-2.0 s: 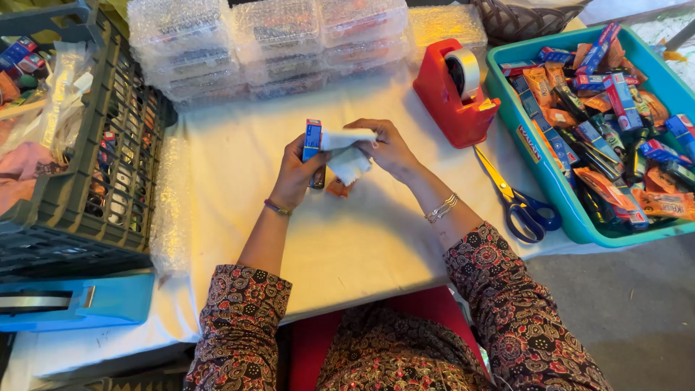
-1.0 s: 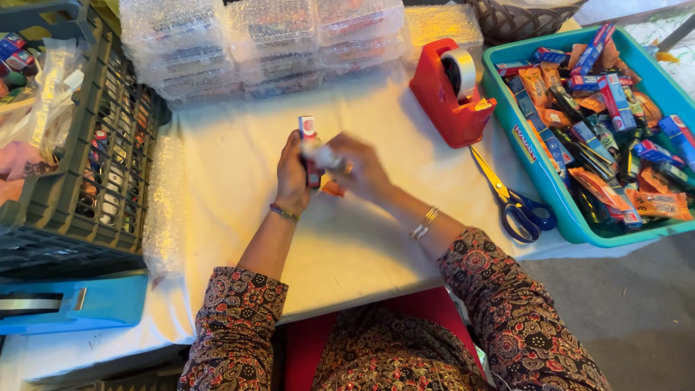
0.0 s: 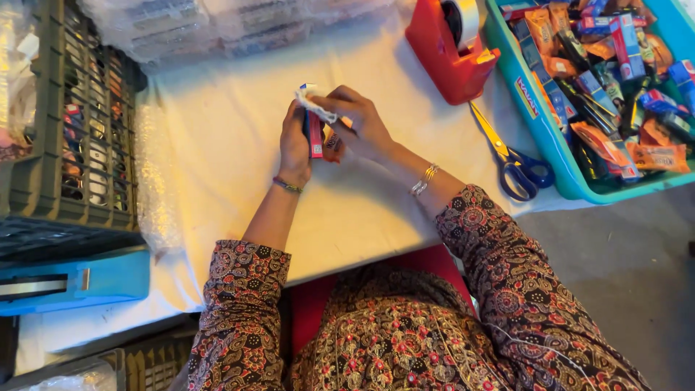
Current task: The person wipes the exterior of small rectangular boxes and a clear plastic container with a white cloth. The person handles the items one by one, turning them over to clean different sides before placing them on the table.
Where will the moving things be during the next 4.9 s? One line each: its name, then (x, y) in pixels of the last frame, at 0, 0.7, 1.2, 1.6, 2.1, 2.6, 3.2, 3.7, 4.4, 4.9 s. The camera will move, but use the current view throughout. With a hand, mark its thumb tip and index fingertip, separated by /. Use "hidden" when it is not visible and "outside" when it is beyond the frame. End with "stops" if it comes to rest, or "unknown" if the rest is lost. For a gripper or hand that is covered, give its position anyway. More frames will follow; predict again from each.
blue and red toothpaste box: (314, 128) (321, 134) (329, 126) (312, 103) (316, 107) (323, 129) (324, 124) (331, 124) (332, 124) (341, 120)
white cloth: (315, 106) (325, 106) (326, 111) (319, 136) (314, 129) (329, 103) (334, 90) (343, 86) (342, 88) (346, 91)
left hand: (297, 104)/(313, 96) (309, 111)/(321, 107) (317, 107)/(326, 97) (298, 92)/(310, 97) (303, 102)/(314, 102) (314, 102)/(328, 107) (314, 96)/(330, 108) (320, 99)/(336, 110) (322, 100)/(335, 112) (328, 98)/(343, 94)
right hand: (331, 123)/(310, 99) (339, 127)/(323, 95) (335, 131)/(321, 101) (336, 156)/(312, 131) (329, 144)/(313, 112) (339, 125)/(330, 98) (344, 113)/(334, 82) (344, 108)/(336, 76) (346, 111)/(339, 77) (353, 115)/(342, 80)

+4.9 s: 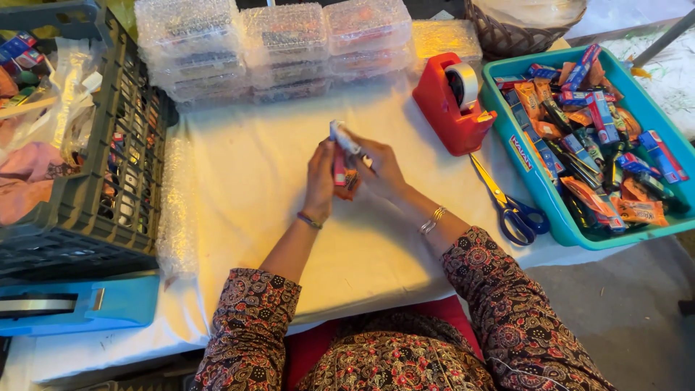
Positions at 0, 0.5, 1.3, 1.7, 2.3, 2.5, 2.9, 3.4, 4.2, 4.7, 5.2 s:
blue and red toothpaste box: (339, 163) (318, 141) (330, 158) (308, 140) (321, 147) (312, 136) (320, 152) (329, 152) (322, 154) (329, 155) (312, 135)
white cloth: (344, 138) (323, 166) (339, 142) (319, 172) (324, 147) (316, 163) (330, 138) (337, 126) (332, 133) (335, 133) (313, 167)
left hand: (327, 144)/(341, 140) (293, 140)/(316, 122) (317, 151)/(328, 132) (284, 136)/(308, 122) (298, 134)/(326, 141) (286, 133)/(317, 128) (305, 141)/(325, 131) (314, 143)/(332, 158) (300, 137)/(327, 130) (317, 139)/(320, 124) (296, 135)/(305, 140)
right hand: (350, 159)/(341, 129) (335, 183)/(320, 155) (346, 166)/(335, 139) (330, 184)/(312, 161) (335, 164)/(323, 134) (327, 179)/(310, 150) (335, 156)/(327, 121) (341, 144)/(333, 112) (336, 150)/(328, 119) (340, 149)/(330, 119) (326, 186)/(305, 161)

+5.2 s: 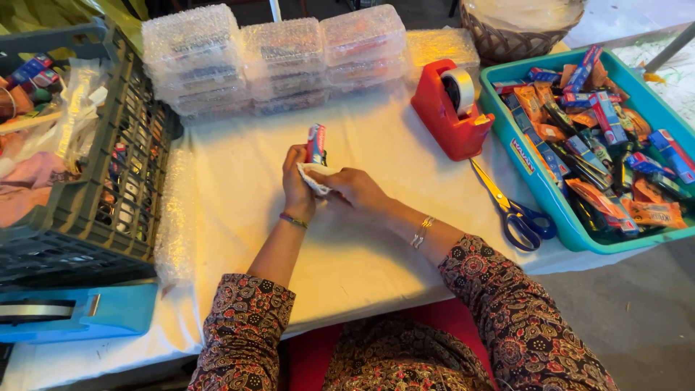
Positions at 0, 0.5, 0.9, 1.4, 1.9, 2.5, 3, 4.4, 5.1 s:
blue and red toothpaste box: (316, 148) (324, 147) (334, 169) (327, 150) (327, 151) (335, 161) (320, 146) (323, 159) (337, 163)
white cloth: (315, 178) (318, 170) (345, 144) (317, 178) (318, 174) (353, 127) (320, 175) (323, 164) (360, 139)
left hand: (301, 148)/(309, 153) (312, 155)/(317, 152) (324, 151)/(335, 157) (281, 147)/(323, 151) (280, 147)/(323, 154) (339, 158)/(338, 155) (287, 145)/(317, 130) (291, 146)/(326, 136) (339, 162)/(340, 152)
right hand: (329, 196)/(307, 172) (332, 186)/(316, 155) (347, 159)/(338, 128) (325, 195)/(307, 169) (328, 188)/(313, 161) (351, 138)/(348, 144) (330, 190)/(312, 164) (329, 180)/(317, 157) (345, 151)/(346, 139)

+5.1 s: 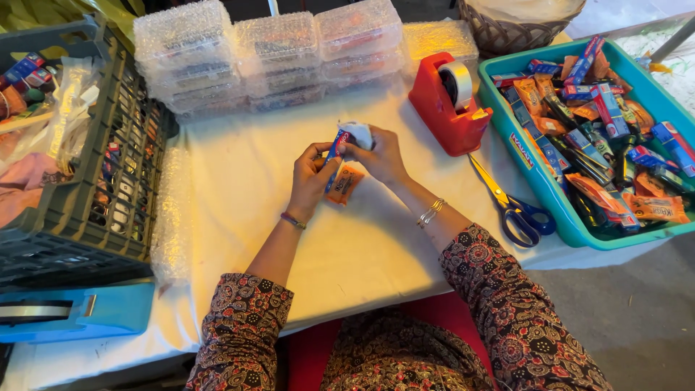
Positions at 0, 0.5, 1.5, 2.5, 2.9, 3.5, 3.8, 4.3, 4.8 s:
blue and red toothpaste box: (335, 160) (336, 162) (339, 164) (335, 159) (336, 161) (330, 159) (316, 151) (322, 157) (320, 158)
white cloth: (357, 135) (359, 135) (360, 136) (344, 130) (343, 129) (330, 147) (330, 170) (333, 171) (331, 165)
left hand: (337, 159)/(337, 148) (336, 160)/(340, 150) (340, 161)/(343, 150) (346, 162)/(338, 136) (342, 158)/(334, 134) (328, 164)/(323, 140) (315, 149)/(307, 134) (324, 154)/(321, 146) (327, 159)/(325, 145)
right hand: (342, 147)/(343, 135) (342, 148)/(345, 142) (345, 146)/(341, 130) (347, 138)/(343, 109) (348, 134)/(337, 121) (333, 149)/(325, 137) (329, 175)/(332, 165) (338, 182)/(332, 161) (330, 176)/(327, 152)

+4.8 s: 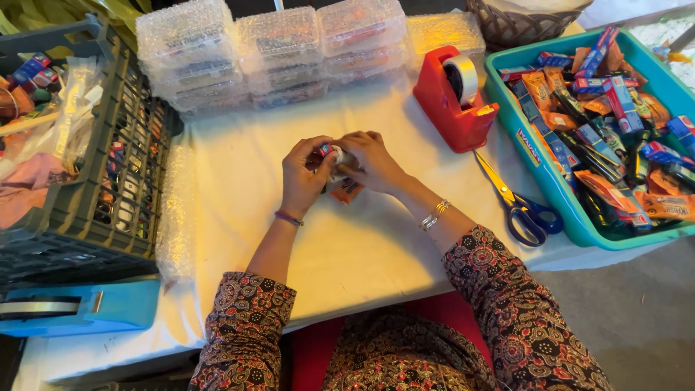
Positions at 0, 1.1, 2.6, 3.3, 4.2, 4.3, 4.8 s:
blue and red toothpaste box: (327, 153) (321, 156) (340, 147) (338, 143) (340, 141) (341, 150) (328, 137)
white cloth: (338, 161) (334, 160) (357, 133) (354, 125) (343, 141) (353, 129) (338, 152)
left hand: (333, 154)/(332, 140) (330, 155)/(324, 146) (329, 160)/(338, 146) (330, 154)/(336, 135) (333, 155)/(332, 159) (346, 162)/(341, 165) (316, 143)/(315, 141)
right hand: (337, 172)/(334, 148) (340, 173)/(333, 147) (360, 139)/(352, 115) (351, 138)/(350, 113) (341, 145)/(331, 150) (352, 130)/(338, 139) (334, 164)/(334, 158)

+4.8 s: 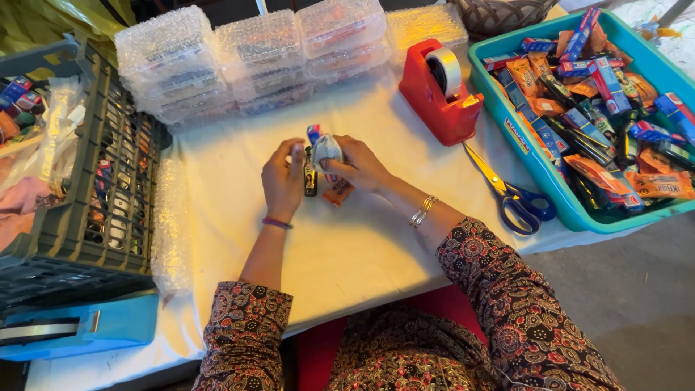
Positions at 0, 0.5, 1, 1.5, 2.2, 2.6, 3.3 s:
blue and red toothpaste box: (316, 138) (300, 157) (286, 155) (288, 163) (276, 170) stops
white cloth: (327, 152) (321, 168) (318, 172) (313, 188) (348, 123) (342, 126) (343, 136)
small dark bottle: (311, 175) (311, 175) (311, 175) (311, 175) (310, 153) (322, 159) (310, 159)
left hand: (303, 145)/(304, 142) (302, 149)/(303, 146) (259, 140)/(266, 135) (269, 142)/(274, 137) (316, 163)/(310, 159) (318, 151)/(334, 152) (331, 159)/(327, 155)
right hand: (323, 165)/(323, 158) (321, 182)/(325, 167) (317, 180)/(309, 159) (325, 195)/(304, 173) (349, 126)/(352, 114) (340, 130)/(332, 123) (337, 130)/(341, 140)

